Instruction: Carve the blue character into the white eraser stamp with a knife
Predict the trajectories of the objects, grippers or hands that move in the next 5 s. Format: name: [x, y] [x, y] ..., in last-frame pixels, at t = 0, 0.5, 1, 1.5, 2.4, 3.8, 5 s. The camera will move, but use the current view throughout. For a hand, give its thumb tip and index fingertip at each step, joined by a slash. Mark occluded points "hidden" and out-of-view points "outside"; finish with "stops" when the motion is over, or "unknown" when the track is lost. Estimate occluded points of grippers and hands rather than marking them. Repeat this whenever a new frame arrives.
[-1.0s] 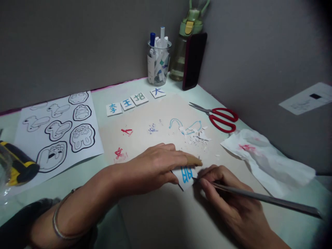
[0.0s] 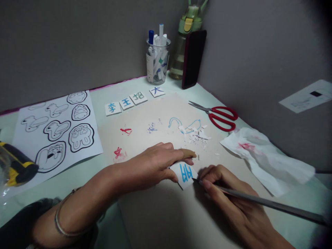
silver craft knife: [253, 199] [253, 206] [245, 215] [243, 217] [244, 219] [254, 213] [254, 186]
left hand: [183, 179]/[198, 157] [181, 182]/[197, 156] [181, 187]/[196, 157] [186, 188]/[199, 159] [185, 188]/[198, 159] [187, 191]/[200, 158] [182, 182]/[197, 148]
right hand: [205, 179]/[207, 192] [204, 180]/[208, 195] [203, 181]/[206, 196] [203, 183]/[207, 198] [203, 185]/[208, 200] [204, 179]/[208, 195] [209, 174]/[207, 174]

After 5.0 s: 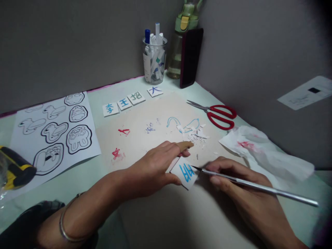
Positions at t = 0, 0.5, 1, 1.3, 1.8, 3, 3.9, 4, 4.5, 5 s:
silver craft knife: [252, 185] [245, 172] [245, 174] [244, 175] [249, 180] [255, 208] [258, 197] stops
left hand: [181, 182]/[196, 147] [182, 181]/[197, 149] [182, 181]/[197, 149] [183, 181]/[196, 149] [182, 182]/[193, 152] [183, 181]/[194, 153] [183, 182]/[194, 154] [184, 181]/[194, 154] [184, 181]/[196, 155] [183, 181]/[197, 157]
right hand: [207, 173]/[206, 173] [208, 171]/[207, 181] [207, 173]/[206, 182] [207, 173]/[205, 183] [207, 176]/[204, 185] [207, 190]/[206, 199] [209, 181]/[210, 189] [208, 181]/[210, 189] [210, 184]/[210, 191] [210, 183]/[212, 193]

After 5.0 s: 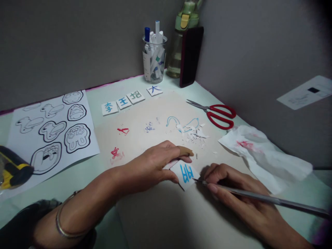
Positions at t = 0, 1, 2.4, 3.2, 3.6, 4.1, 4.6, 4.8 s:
white eraser stamp with blue character: [183, 172] [183, 171] [184, 175] [184, 173] [196, 171] [196, 171] [197, 175] [198, 175]
silver craft knife: [258, 197] [254, 193] [260, 190] [269, 184] [257, 191] [254, 194] [246, 191] [247, 193]
left hand: [182, 180]/[196, 157] [182, 181]/[196, 156] [197, 193]/[205, 156] [184, 185]/[197, 144] [197, 184]/[212, 144] [194, 185]/[204, 145] [201, 192]/[205, 148] [201, 192]/[206, 148]
right hand: [210, 183]/[211, 192] [206, 178]/[209, 189] [213, 179]/[218, 191] [223, 171]/[227, 182] [218, 165]/[217, 164] [209, 170]/[218, 172] [207, 173]/[213, 170] [209, 174]/[213, 169]

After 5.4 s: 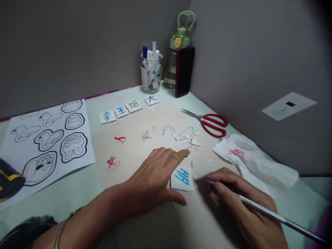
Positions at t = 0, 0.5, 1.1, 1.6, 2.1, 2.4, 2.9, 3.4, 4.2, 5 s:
silver craft knife: [260, 209] [249, 198] [243, 197] [243, 201] [243, 203] [244, 202] [243, 200] [243, 199] [248, 202] [235, 220]
left hand: [190, 209]/[189, 155] [186, 204]/[193, 157] [182, 199]/[192, 160] [184, 199]/[192, 161] [183, 198]/[190, 162] [183, 199]/[190, 162] [183, 200]/[190, 163] [186, 203]/[190, 163] [191, 211]/[191, 161] [193, 210]/[191, 164]
right hand: [212, 180]/[207, 182] [209, 179]/[208, 187] [204, 178]/[205, 187] [205, 180]/[207, 192] [205, 181]/[208, 194] [206, 181]/[208, 195] [205, 180]/[207, 191] [205, 179]/[209, 192] [208, 180]/[212, 194] [204, 190]/[203, 202]

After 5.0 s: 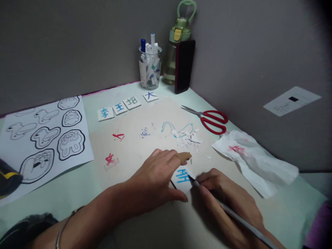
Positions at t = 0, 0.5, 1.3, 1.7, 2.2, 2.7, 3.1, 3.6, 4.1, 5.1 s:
silver craft knife: [234, 216] [220, 218] [228, 216] [240, 214] [243, 211] [242, 199] [244, 187] [243, 190] [243, 196] [242, 187]
left hand: [192, 206]/[191, 161] [190, 204]/[191, 161] [191, 205]/[191, 161] [192, 205]/[190, 161] [193, 209]/[191, 160] [194, 208]/[191, 160] [191, 205]/[191, 160] [190, 204]/[192, 160] [187, 200]/[192, 160] [178, 198]/[192, 161]
right hand: [203, 187]/[202, 198] [200, 193]/[197, 202] [202, 192]/[197, 197] [202, 180]/[203, 194] [203, 180]/[204, 193] [201, 173]/[204, 187] [205, 173]/[210, 184] [203, 174]/[209, 186] [205, 182]/[206, 189] [211, 187]/[215, 192]

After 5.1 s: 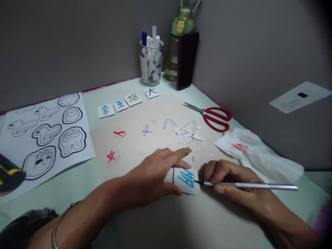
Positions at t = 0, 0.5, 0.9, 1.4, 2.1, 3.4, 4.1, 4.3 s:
silver craft knife: [246, 185] [251, 200] [258, 198] [259, 201] [257, 199] [241, 228] [235, 226] [235, 225]
left hand: [180, 196]/[195, 158] [180, 194]/[194, 161] [182, 197]/[193, 165] [180, 195]/[193, 161] [180, 195]/[195, 168] [180, 195]/[195, 169] [181, 196]/[197, 167] [181, 195]/[198, 165]
right hand: [213, 185]/[218, 190] [213, 194]/[217, 201] [218, 191]/[224, 198] [217, 190]/[222, 200] [216, 189]/[221, 197] [221, 203]/[213, 207] [220, 213]/[210, 219] [220, 212]/[210, 219]

